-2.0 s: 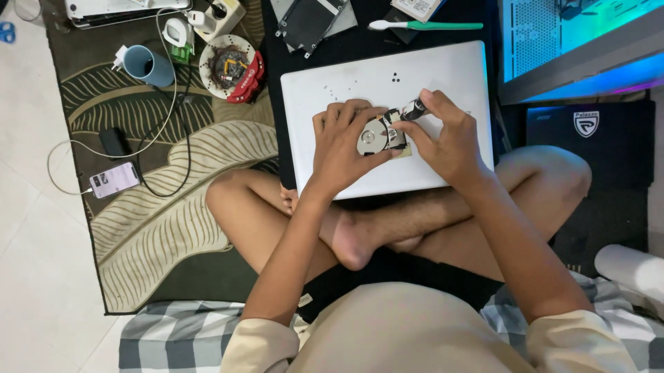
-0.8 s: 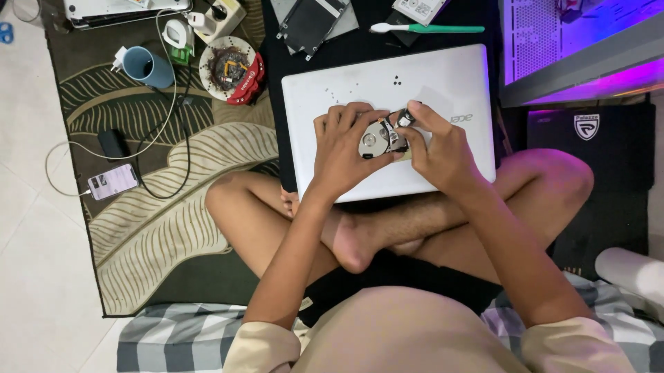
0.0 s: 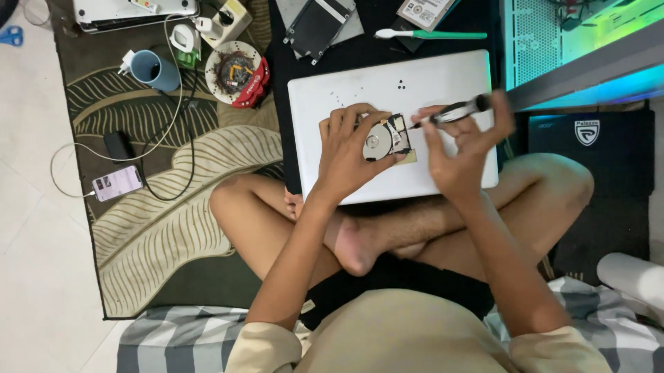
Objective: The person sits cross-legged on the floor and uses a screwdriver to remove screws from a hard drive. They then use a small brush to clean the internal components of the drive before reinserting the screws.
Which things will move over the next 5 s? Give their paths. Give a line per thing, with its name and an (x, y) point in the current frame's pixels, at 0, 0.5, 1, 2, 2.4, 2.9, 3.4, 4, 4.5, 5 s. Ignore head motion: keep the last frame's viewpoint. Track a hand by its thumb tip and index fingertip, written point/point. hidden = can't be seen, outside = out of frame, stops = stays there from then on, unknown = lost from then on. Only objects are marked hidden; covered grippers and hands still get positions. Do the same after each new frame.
black and white screwdriver: (454, 112) (447, 88) (447, 88) (447, 88) (447, 88) (470, 81) (502, 92) (457, 97) (450, 102) (439, 108)
open hard drive: (385, 139) (384, 134) (401, 128) (401, 130) (403, 129) (406, 132) (410, 139) (406, 138) stops
left hand: (400, 159)/(391, 116) (400, 159)/(379, 112) (396, 137)/(371, 94) (372, 121)/(380, 109) (371, 121)/(380, 106) (405, 159)/(390, 109) (413, 162)/(397, 111) (414, 161)/(402, 115) stops
right hand: (427, 125)/(496, 93) (422, 124)/(410, 112) (433, 114)/(425, 119) (432, 115)/(425, 123) (434, 113)/(426, 121) (449, 106)/(436, 99) (470, 103)/(550, 82) (438, 112)/(493, 73) (436, 117)/(481, 83) (426, 122)/(460, 94)

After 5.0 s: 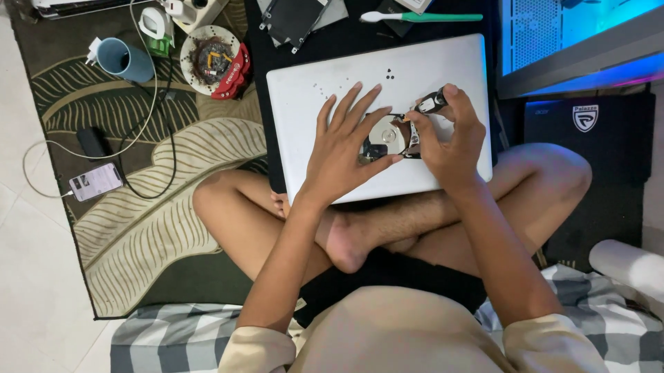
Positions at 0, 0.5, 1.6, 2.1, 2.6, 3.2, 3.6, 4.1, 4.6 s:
black and white screwdriver: (431, 104) (426, 107) (425, 98) (425, 98) (425, 96) (425, 98) (424, 94) (470, 81) (480, 81)
left hand: (406, 158)/(391, 110) (405, 158)/(391, 109) (405, 159)/(391, 109) (402, 157)/(393, 109) (402, 158)/(392, 110) (401, 157)/(393, 109) (402, 157)/(392, 109) (401, 157)/(391, 109) (397, 129)/(400, 112)
right hand: (417, 116)/(454, 87) (424, 119)/(449, 93) (414, 115)/(440, 76) (418, 111)/(438, 74) (422, 113)/(442, 75) (404, 118)/(438, 78) (417, 112)/(440, 70) (443, 95)/(514, 56) (455, 91)/(520, 51)

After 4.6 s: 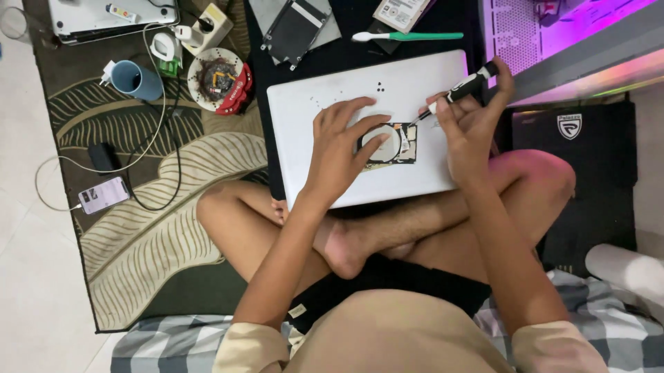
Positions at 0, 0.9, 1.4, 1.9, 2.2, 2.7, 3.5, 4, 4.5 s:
black and white screwdriver: (462, 90) (465, 91) (466, 93) (451, 146) (437, 158) (432, 166) (448, 161) (439, 168) (439, 165)
open hard drive: (388, 143) (388, 143) (388, 143) (385, 156) stops
left hand: (387, 135)/(389, 119) (394, 120)/(392, 118) (394, 123)/(396, 113) (389, 168)/(380, 137) (390, 161)/(381, 131) stops
right hand: (440, 100)/(495, 62) (446, 100)/(501, 64) (443, 103)/(515, 66) (420, 146)/(438, 139) (418, 149)/(429, 142) (416, 156)/(428, 152) (425, 153)/(432, 151) stops

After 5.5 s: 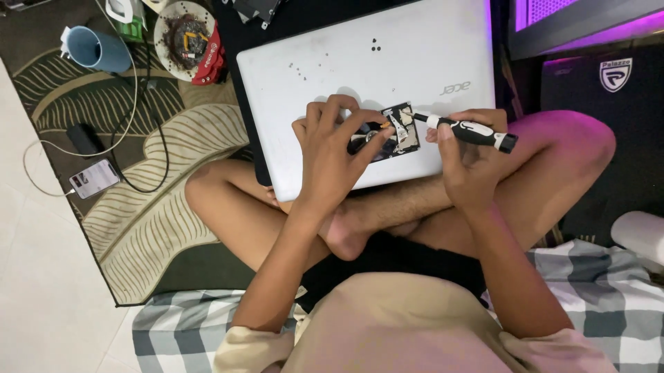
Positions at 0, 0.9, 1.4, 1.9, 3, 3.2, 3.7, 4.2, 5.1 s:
black and white screwdriver: (467, 132) (469, 103) (450, 101) (414, 97) stops
open hard drive: (384, 134) (379, 135) (379, 135) (379, 135) (379, 135) (379, 135) (358, 146) (351, 146) (346, 147)
small orange plastic part: (385, 125) (382, 195) (388, 246) (386, 245) (361, 122) (361, 122) (361, 122) (361, 122) hidden
left hand: (391, 131)/(385, 122) (370, 198)/(383, 207) (370, 258)/(377, 264) (365, 263)/(367, 281) (342, 126)/(342, 114) (368, 173)/(337, 109) (341, 170)/(329, 115) (352, 160)/(328, 117) (373, 181)/(351, 145)
right hand: (441, 124)/(452, 122) (454, 100)/(514, 62) (430, 115)/(461, 49) (439, 129)/(438, 110) (443, 140)/(441, 141) (434, 129)/(431, 126) (399, 108)/(392, 100) (353, 117)/(353, 111) (382, 128)/(381, 126)

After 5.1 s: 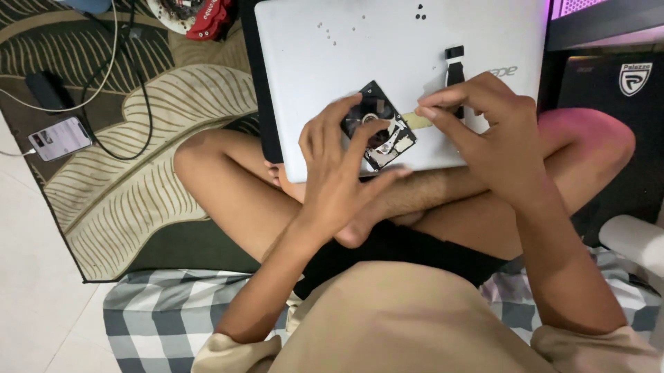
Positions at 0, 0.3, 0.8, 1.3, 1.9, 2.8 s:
open hard drive: (378, 126) (369, 117) stops
left hand: (409, 167)/(385, 124) (379, 156)/(388, 135) (380, 152)/(385, 139) stops
right hand: (425, 109)/(424, 106) (418, 122)/(415, 117) (400, 129)/(406, 116) (400, 124)/(403, 115) (417, 116)/(393, 117) (425, 141)/(400, 135)

